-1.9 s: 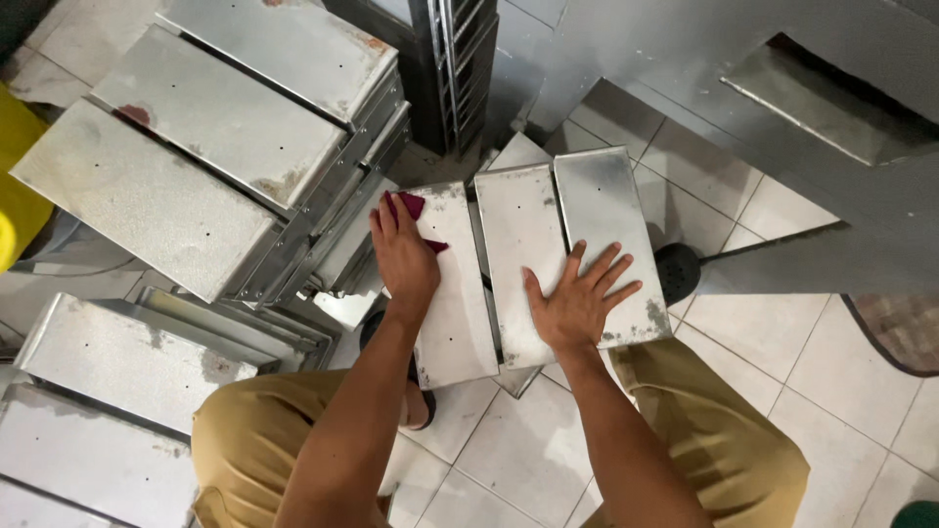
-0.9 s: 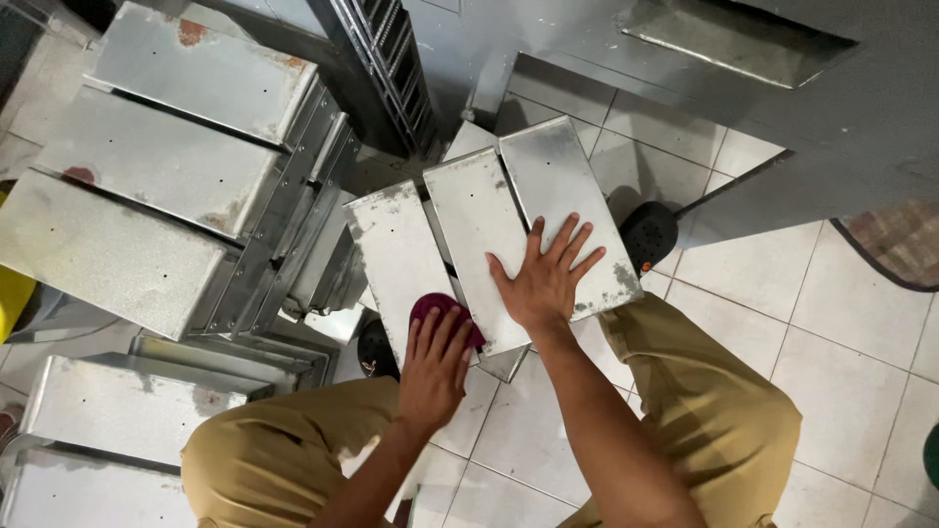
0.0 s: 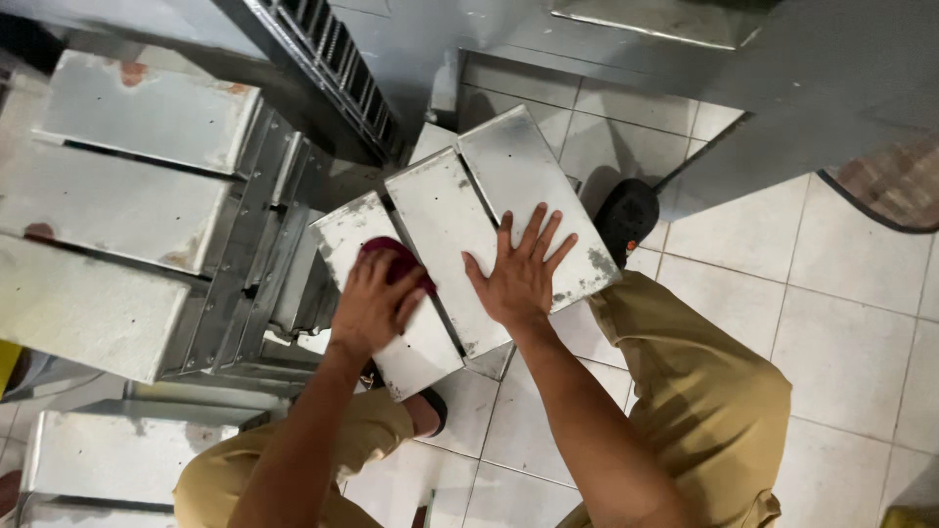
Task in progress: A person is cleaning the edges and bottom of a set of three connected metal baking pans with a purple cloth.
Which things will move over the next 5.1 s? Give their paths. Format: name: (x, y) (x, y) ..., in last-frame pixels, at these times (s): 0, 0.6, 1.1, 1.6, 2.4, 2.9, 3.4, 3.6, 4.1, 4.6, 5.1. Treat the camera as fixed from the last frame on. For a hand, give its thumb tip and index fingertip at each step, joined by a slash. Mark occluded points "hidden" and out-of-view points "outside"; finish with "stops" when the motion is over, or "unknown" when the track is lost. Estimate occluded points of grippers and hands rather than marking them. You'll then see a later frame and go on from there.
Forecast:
purple cloth: (392, 263) (385, 257) (399, 288) (424, 339) (364, 266) (404, 335) (419, 358) (420, 363) (493, 279) (483, 257) (444, 183)
left hand: (424, 294)/(422, 270) (423, 286)/(418, 262) (424, 309)/(429, 285) (444, 371)/(455, 338) (397, 282)/(382, 249) (411, 340)/(415, 313) (388, 296)/(381, 269) (406, 293)/(389, 264) (430, 304)/(399, 265) (454, 314)/(443, 273) (456, 313)/(441, 271)
right hand: (465, 253)/(511, 213) (465, 253)/(510, 214) (464, 253)/(508, 214) (464, 254)/(509, 215) (465, 252)/(506, 214) (470, 256)/(499, 219) (416, 386)/(393, 360) (416, 390)/(400, 367) (486, 332)/(484, 278) (483, 284)/(479, 248) (458, 208)/(444, 170)

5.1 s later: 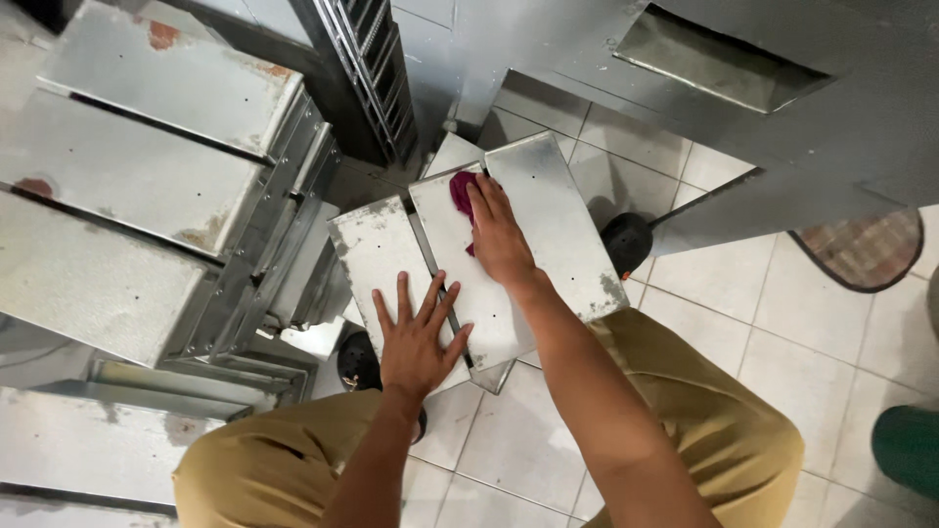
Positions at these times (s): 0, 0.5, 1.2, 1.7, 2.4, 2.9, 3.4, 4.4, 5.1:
purple cloth: (467, 197) (452, 198) (474, 225) (486, 222) (507, 303) (473, 239) (425, 220) (457, 309) (498, 192)
left hand: (471, 326)/(460, 283) (470, 324)/(459, 283) (462, 323)/(453, 286) (467, 325)/(455, 285) (468, 327)/(454, 285) (444, 311)/(418, 270) (425, 304)/(401, 272) (421, 308)/(399, 274) (437, 304)/(402, 274)
right hand: (476, 223)/(469, 184) (450, 227)/(440, 189) (480, 245)/(477, 211) (494, 226)/(488, 199) (523, 322)/(506, 294) (473, 267)/(467, 229) (423, 253)/(404, 215) (458, 344)/(447, 304) (488, 227)/(488, 185)

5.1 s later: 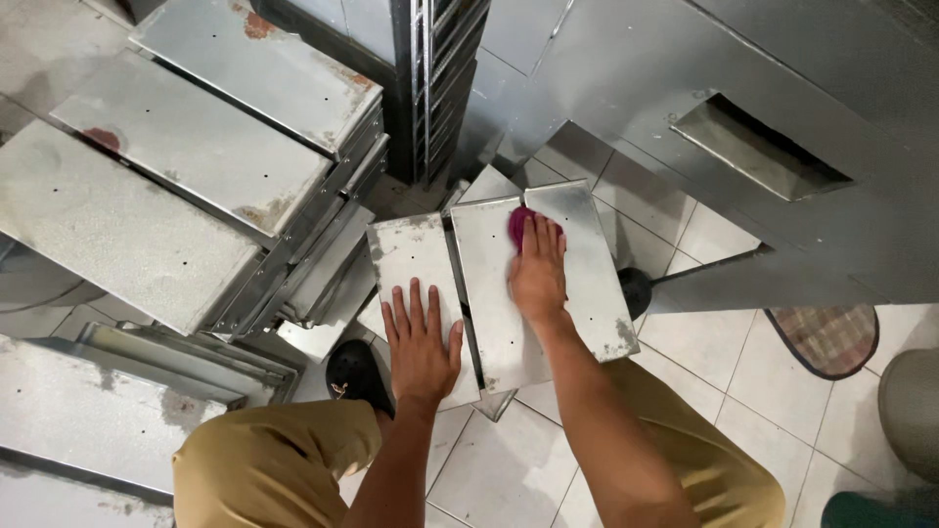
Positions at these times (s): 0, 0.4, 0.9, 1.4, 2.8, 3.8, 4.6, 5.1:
purple cloth: (530, 229) (573, 211) (577, 222) (565, 211) (518, 227) (428, 247) (549, 218) (541, 222)
left hand: (463, 323)/(434, 289) (486, 333)/(437, 287) (491, 339)/(438, 287) (492, 341)/(438, 287) (459, 322)/(433, 285) (445, 324)/(427, 294) (455, 322)/(428, 296) (459, 321)/(429, 297)
right hand: (515, 259)/(522, 220) (555, 234)/(566, 202) (564, 246)/(572, 210) (549, 238)/(557, 201) (500, 251)/(504, 215) (429, 276)/(412, 238) (532, 246)/(537, 212) (538, 250)/(535, 216)

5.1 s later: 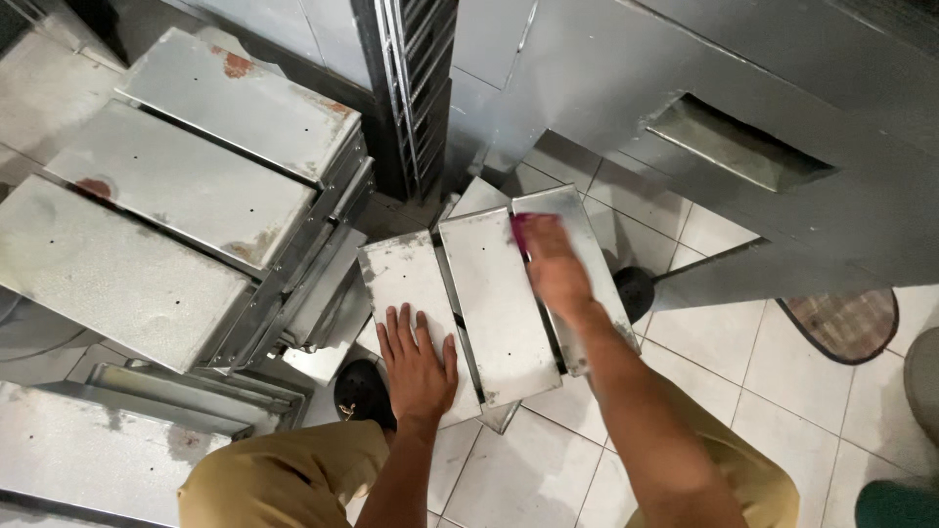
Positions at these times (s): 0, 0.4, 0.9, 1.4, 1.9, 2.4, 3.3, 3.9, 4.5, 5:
purple cloth: (531, 232) (513, 247) (531, 229) (555, 229) (577, 338) (502, 370) (442, 344) (394, 272) (430, 378) (420, 393)
left hand: (453, 338)/(422, 316) (452, 338)/(423, 316) (477, 347)/(423, 314) (480, 348)/(422, 315) (470, 346)/(423, 318) (426, 350)/(424, 316) (410, 337)/(412, 309) (399, 323)/(391, 308) (394, 308)/(368, 295) (386, 320)/(375, 300)
right hand: (530, 260)/(524, 226) (501, 279)/(502, 246) (514, 247)/(524, 215) (539, 252)/(543, 217) (568, 375)/(568, 335) (505, 397)/(492, 364) (430, 369)/(415, 342) (402, 306)/(377, 267) (415, 410)/(395, 381) (420, 418)/(397, 393)

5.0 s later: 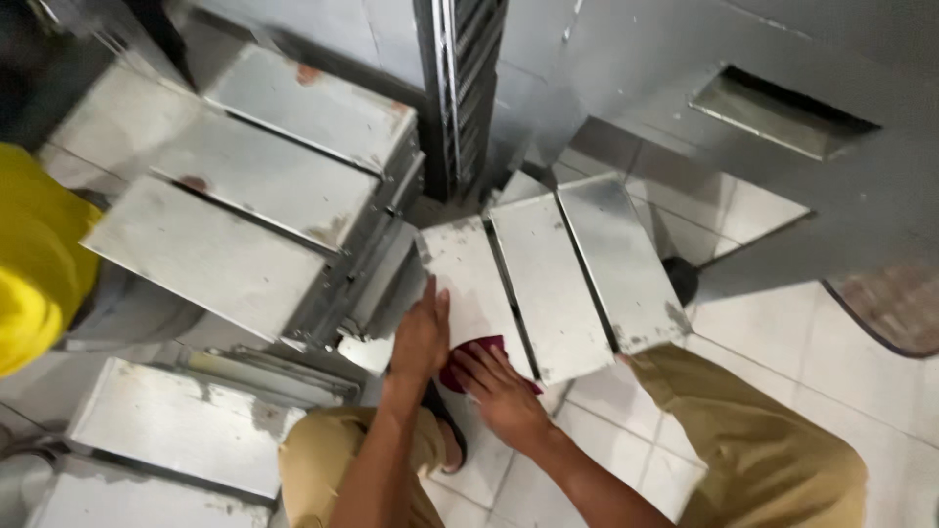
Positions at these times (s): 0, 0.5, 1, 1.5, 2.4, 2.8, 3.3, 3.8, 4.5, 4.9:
purple cloth: (472, 362) (484, 370) (667, 297) (674, 315) (710, 287) (707, 230) (631, 249) (708, 281) (642, 288) (661, 269)
set of three connected metal baking pans: (550, 287) (547, 279) (551, 284) (550, 295) (572, 341) (562, 316) (556, 314) (557, 316) (564, 301) (563, 300)
left hand: (442, 290)/(429, 276) (469, 299)/(445, 279) (485, 343)/(442, 361) (478, 364)/(470, 368) (435, 387)/(434, 381) (448, 332)/(419, 282) (404, 299)/(407, 281) (404, 290)/(409, 275) (410, 275)/(413, 266) (414, 273)/(417, 264)
right hand: (473, 386)/(451, 362) (480, 401)/(460, 369) (656, 325)/(666, 288) (676, 319)/(680, 297) (708, 281)/(714, 294) (712, 239)/(716, 227) (648, 265)/(635, 226) (677, 295)/(697, 262) (613, 318)/(623, 282) (640, 303)/(665, 265)

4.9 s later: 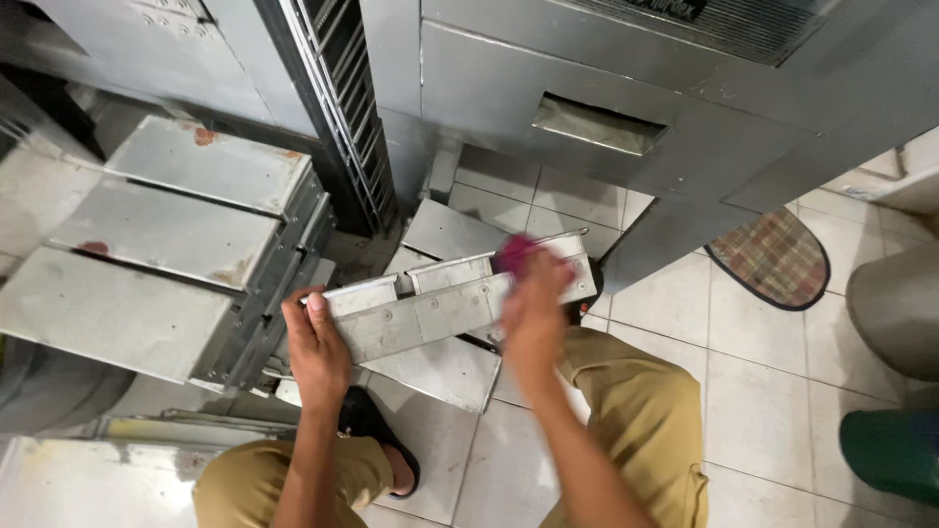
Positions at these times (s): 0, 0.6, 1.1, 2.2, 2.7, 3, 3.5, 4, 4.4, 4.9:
purple cloth: (528, 263) (425, 303) (434, 298) (336, 324) (332, 325) (329, 329) (327, 300) (327, 296) (334, 279) (327, 302)
left hand: (311, 299)/(317, 292) (311, 312)/(318, 303) (479, 334)/(450, 290) (338, 329)/(325, 301) (350, 329)/(335, 298) (352, 335)/(346, 305) (351, 310)/(346, 273) (367, 279)/(350, 297) (358, 264)/(361, 272) (325, 288)/(323, 280)
right hand: (519, 294)/(528, 258) (423, 331)/(405, 302) (510, 215)/(516, 239) (468, 253)/(516, 259) (468, 255)/(517, 263) (469, 257)/(516, 262) (471, 259)/(513, 258) stops

